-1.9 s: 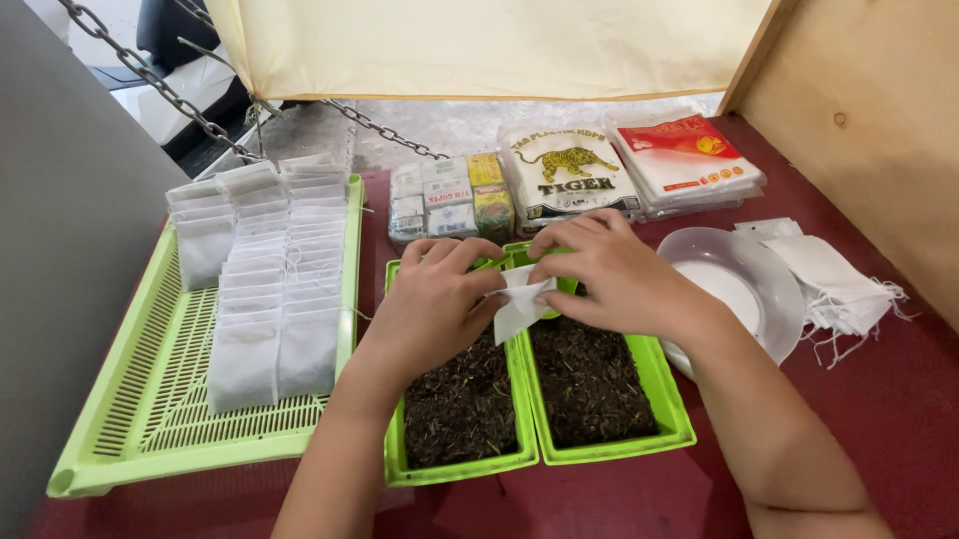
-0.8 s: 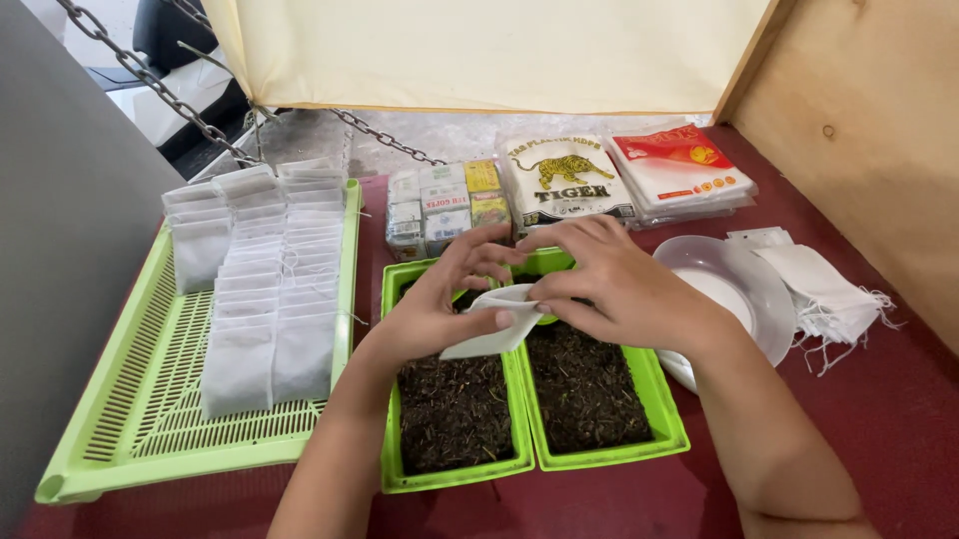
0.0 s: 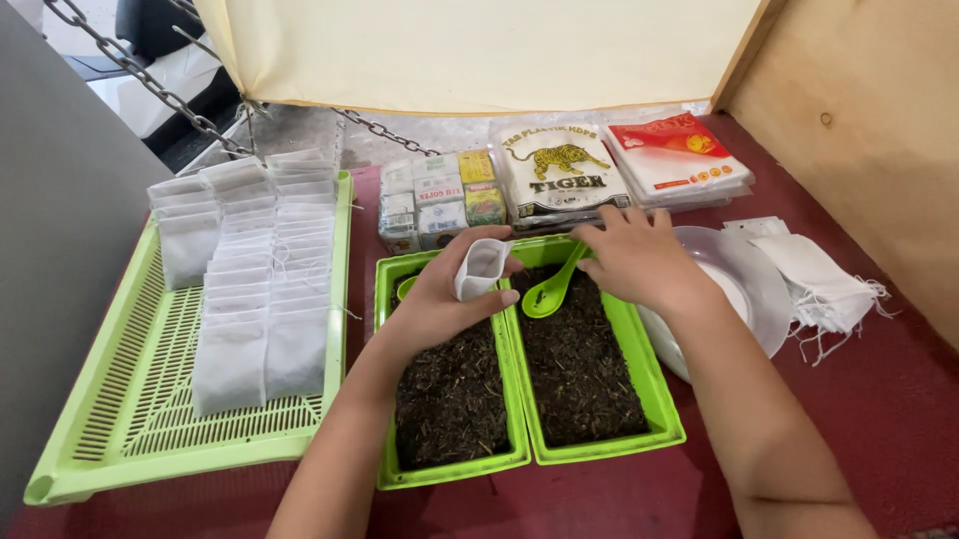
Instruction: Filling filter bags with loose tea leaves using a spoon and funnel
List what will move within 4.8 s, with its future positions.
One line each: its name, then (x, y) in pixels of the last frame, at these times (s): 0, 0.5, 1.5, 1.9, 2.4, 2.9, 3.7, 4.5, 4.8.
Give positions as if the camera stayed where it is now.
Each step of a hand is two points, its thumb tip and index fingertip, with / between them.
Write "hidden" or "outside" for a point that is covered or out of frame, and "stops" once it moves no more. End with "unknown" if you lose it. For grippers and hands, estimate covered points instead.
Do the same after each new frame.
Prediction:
white drawstring filter bag: (481, 271) (481, 271) (506, 291) (507, 298) (500, 292) (502, 294) (497, 297) (486, 280) (485, 279)
green plastic spoon: (551, 286) (551, 286) (583, 299) (577, 316) (573, 319) (583, 277) (536, 266) (602, 239) (612, 324)
left hand: (515, 303)/(510, 235) (515, 293)/(508, 238) (536, 328)/(543, 265) (534, 322)/(537, 265) (527, 314)/(528, 263) (526, 315)/(529, 267) (532, 320)/(532, 293) (520, 296)/(515, 257) (524, 299)/(516, 250)
right hand: (582, 266)/(583, 237) (587, 271)/(581, 245) (598, 277)/(596, 271) (584, 284)/(586, 295) (585, 270)/(585, 287) (617, 217)/(607, 226) (588, 239)/(574, 222) (656, 210)/(643, 201) (608, 298)/(596, 295)

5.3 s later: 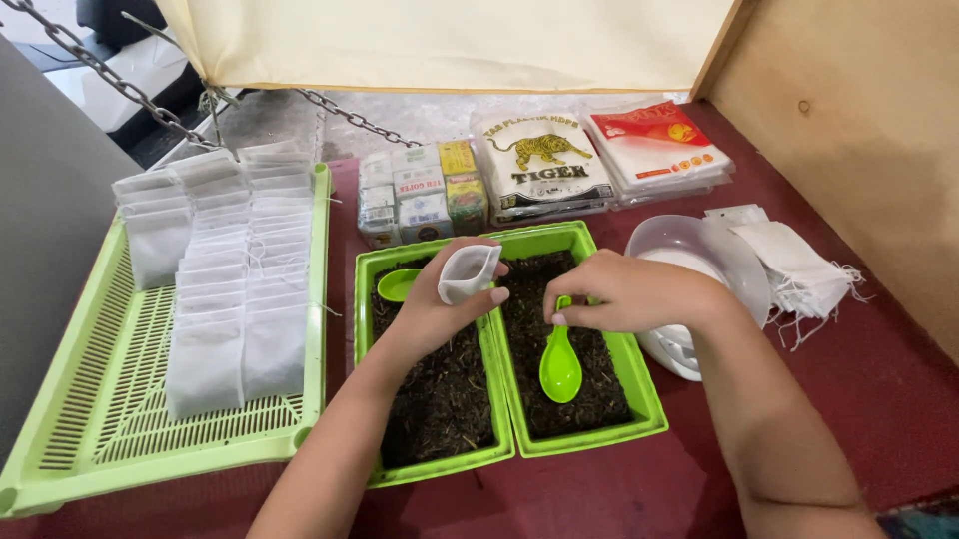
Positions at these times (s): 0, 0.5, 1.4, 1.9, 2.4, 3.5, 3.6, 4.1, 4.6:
white drawstring filter bag: (468, 275) (471, 279) (473, 283) (474, 284) (474, 287) (477, 288) stops
green plastic spoon: (560, 356) (558, 339) (549, 372) (546, 372) (548, 370) (579, 260) (578, 256) (587, 247) (573, 233)
left hand: (507, 295)/(500, 247) (510, 300)/(503, 254) (511, 304)/(508, 263) (511, 306)/(508, 266) (508, 302)/(511, 271) (504, 305)/(508, 266) (506, 308)/(509, 265) (505, 293)/(509, 266) (513, 316)/(509, 267)
right hand: (559, 324)/(549, 324) (560, 312)/(549, 312) (549, 342)/(535, 352) (547, 343)/(535, 355) (542, 331)/(529, 340) (619, 210)/(597, 219) (619, 205)/(600, 216) (625, 203)/(604, 208) (636, 186)/(610, 186)

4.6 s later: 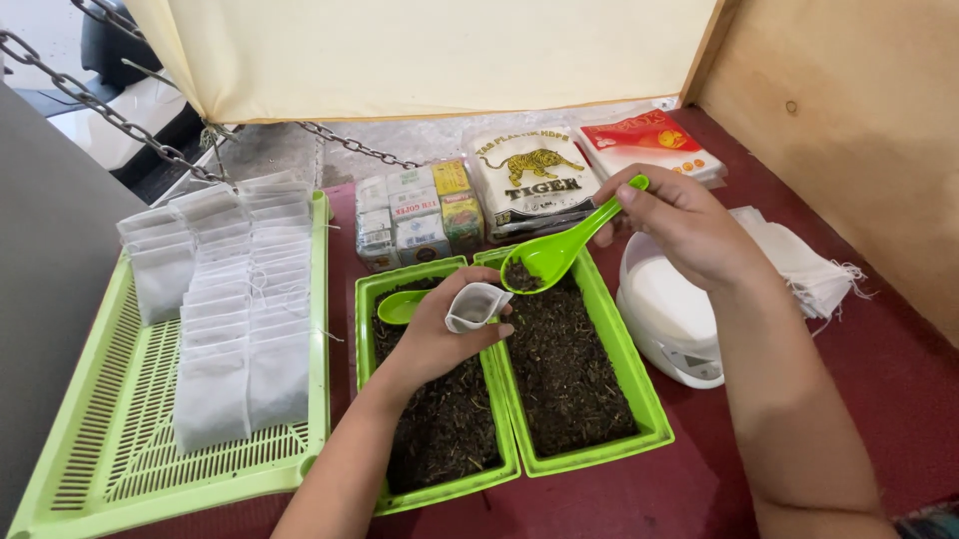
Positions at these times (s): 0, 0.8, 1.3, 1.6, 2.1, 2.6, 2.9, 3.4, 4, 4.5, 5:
white drawstring filter bag: (477, 308) (481, 328) (480, 323) (462, 305) (458, 302) (459, 304) (461, 304) stops
green plastic spoon: (563, 246) (518, 264) (509, 277) (555, 222) (564, 349) (571, 364) (580, 371) (567, 313) (529, 232) (490, 248) (552, 259)
left hand: (510, 331)/(503, 282) (518, 358)/(518, 309) (514, 347)/(515, 297) (495, 314)/(484, 260) (473, 286)/(480, 251) (475, 289)/(481, 253) (480, 292)/(483, 254) (483, 296)/(486, 257) (501, 315)/(493, 270) (495, 309)/(491, 264) (494, 300)/(500, 270)
right hand: (622, 196)/(597, 198) (567, 240)/(546, 227) (546, 287)/(530, 279) (625, 201)/(608, 187) (567, 312)/(552, 311) (586, 337)/(572, 346) (587, 340)/(570, 346) (590, 260)/(579, 272) (585, 199)/(568, 192) (544, 249)/(531, 239) (579, 227)/(574, 220)

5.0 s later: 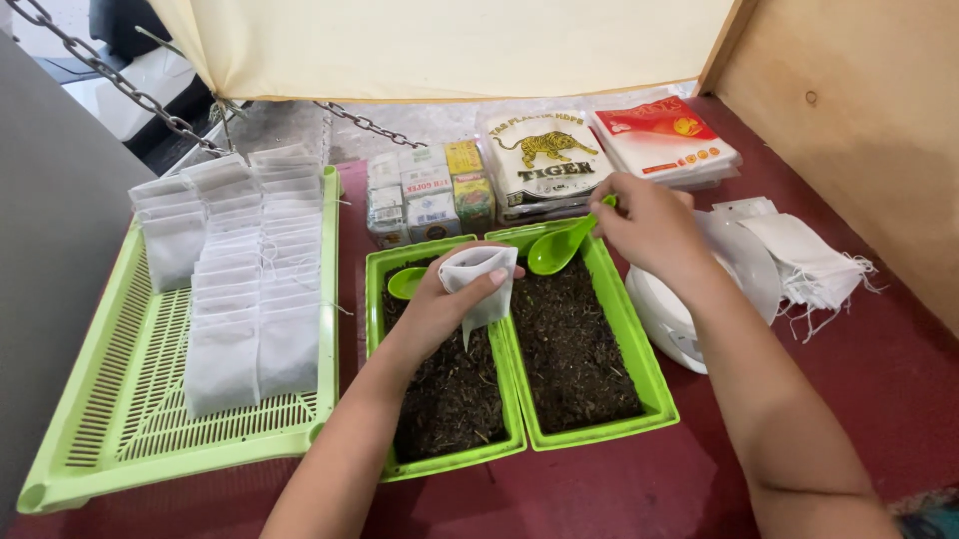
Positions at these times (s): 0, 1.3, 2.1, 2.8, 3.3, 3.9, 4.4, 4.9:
white drawstring filter bag: (479, 286) (497, 264) (488, 242) (485, 248) (490, 260) (479, 244) (484, 243) (492, 241)
green plastic spoon: (565, 243) (535, 280) stops
left hand: (508, 279)/(514, 250) (485, 263)/(494, 264) (506, 277)/(490, 257) (501, 266)/(495, 254) (502, 268)/(501, 254) (494, 268)/(492, 256) (503, 278)/(494, 255) (503, 274)/(491, 251)
right hand: (594, 211)/(589, 204) (516, 252)/(511, 254) (507, 259)/(507, 251) (511, 260)/(513, 244) (504, 272)/(504, 249) (517, 242)/(521, 217) (513, 257)/(515, 232) (509, 263)/(508, 233)

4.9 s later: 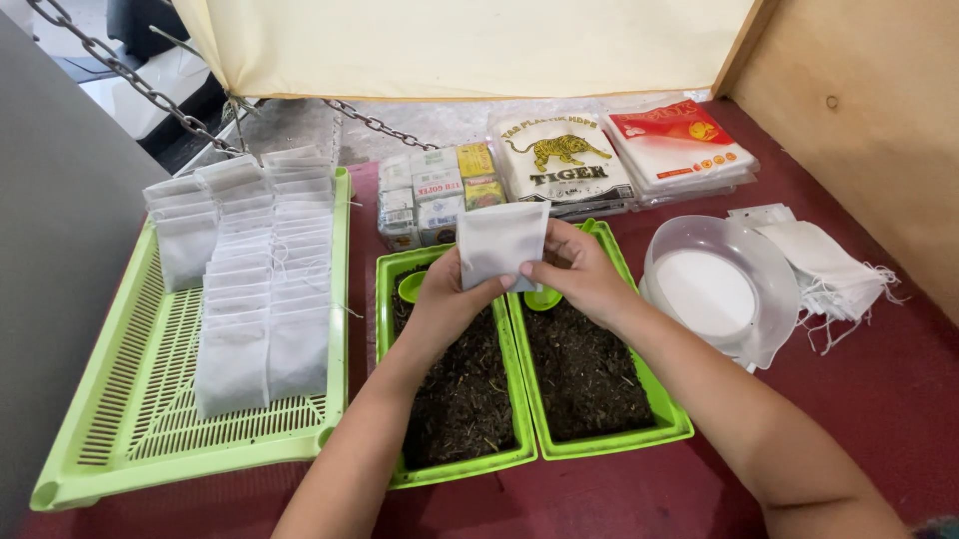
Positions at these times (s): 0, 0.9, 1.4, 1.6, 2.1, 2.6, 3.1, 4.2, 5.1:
white drawstring filter bag: (502, 247) (467, 244) (467, 235) (486, 248) (499, 251) stops
left hand: (513, 280)/(501, 257) (462, 243)/(464, 233) (466, 243)/(466, 228) (482, 254)/(482, 236) (495, 268)/(493, 248) (490, 267)/(487, 249) (494, 269)/(488, 244) (503, 270)/(489, 243) (504, 268)/(489, 243)
right hand: (520, 269)/(518, 240) (515, 250)/(500, 249) (517, 257)/(495, 251) (517, 261)/(503, 241) (516, 266)/(506, 249) (517, 268)/(506, 251) (514, 270)/(505, 252) stops

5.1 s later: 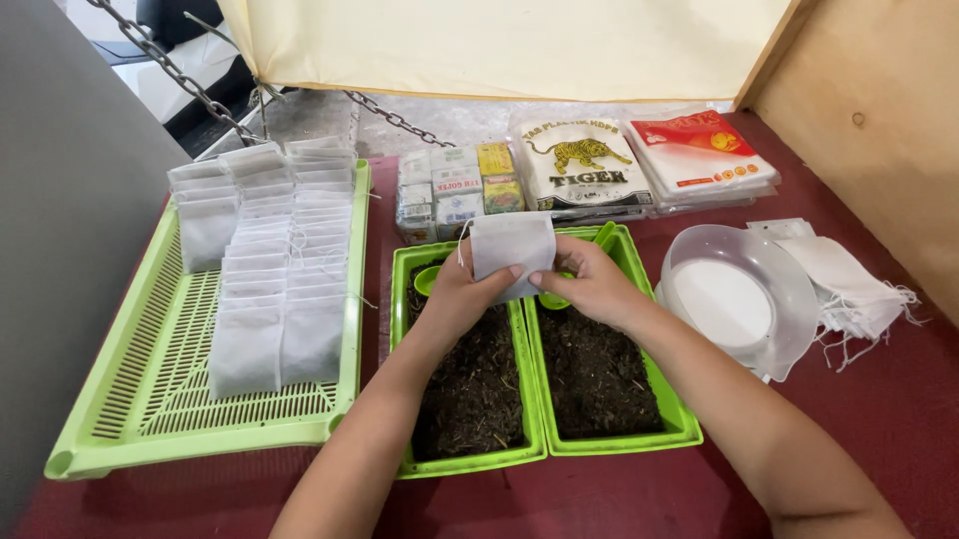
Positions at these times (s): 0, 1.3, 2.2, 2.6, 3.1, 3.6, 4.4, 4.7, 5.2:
left hand: (522, 267)/(507, 242) (521, 275)/(502, 238) (522, 279)/(506, 243) (521, 281)/(504, 241) (521, 281)/(505, 243) (526, 280)/(512, 243) (505, 261)/(494, 243) (512, 267)/(513, 225) (510, 266)/(505, 211)
right hand: (530, 277)/(521, 256) (531, 277)/(523, 254) (533, 276)/(523, 255) (533, 277)/(525, 255) (529, 276)/(523, 254) (527, 280)/(523, 253) (546, 257)/(548, 203) (536, 267)/(535, 217) (539, 263)/(543, 207)

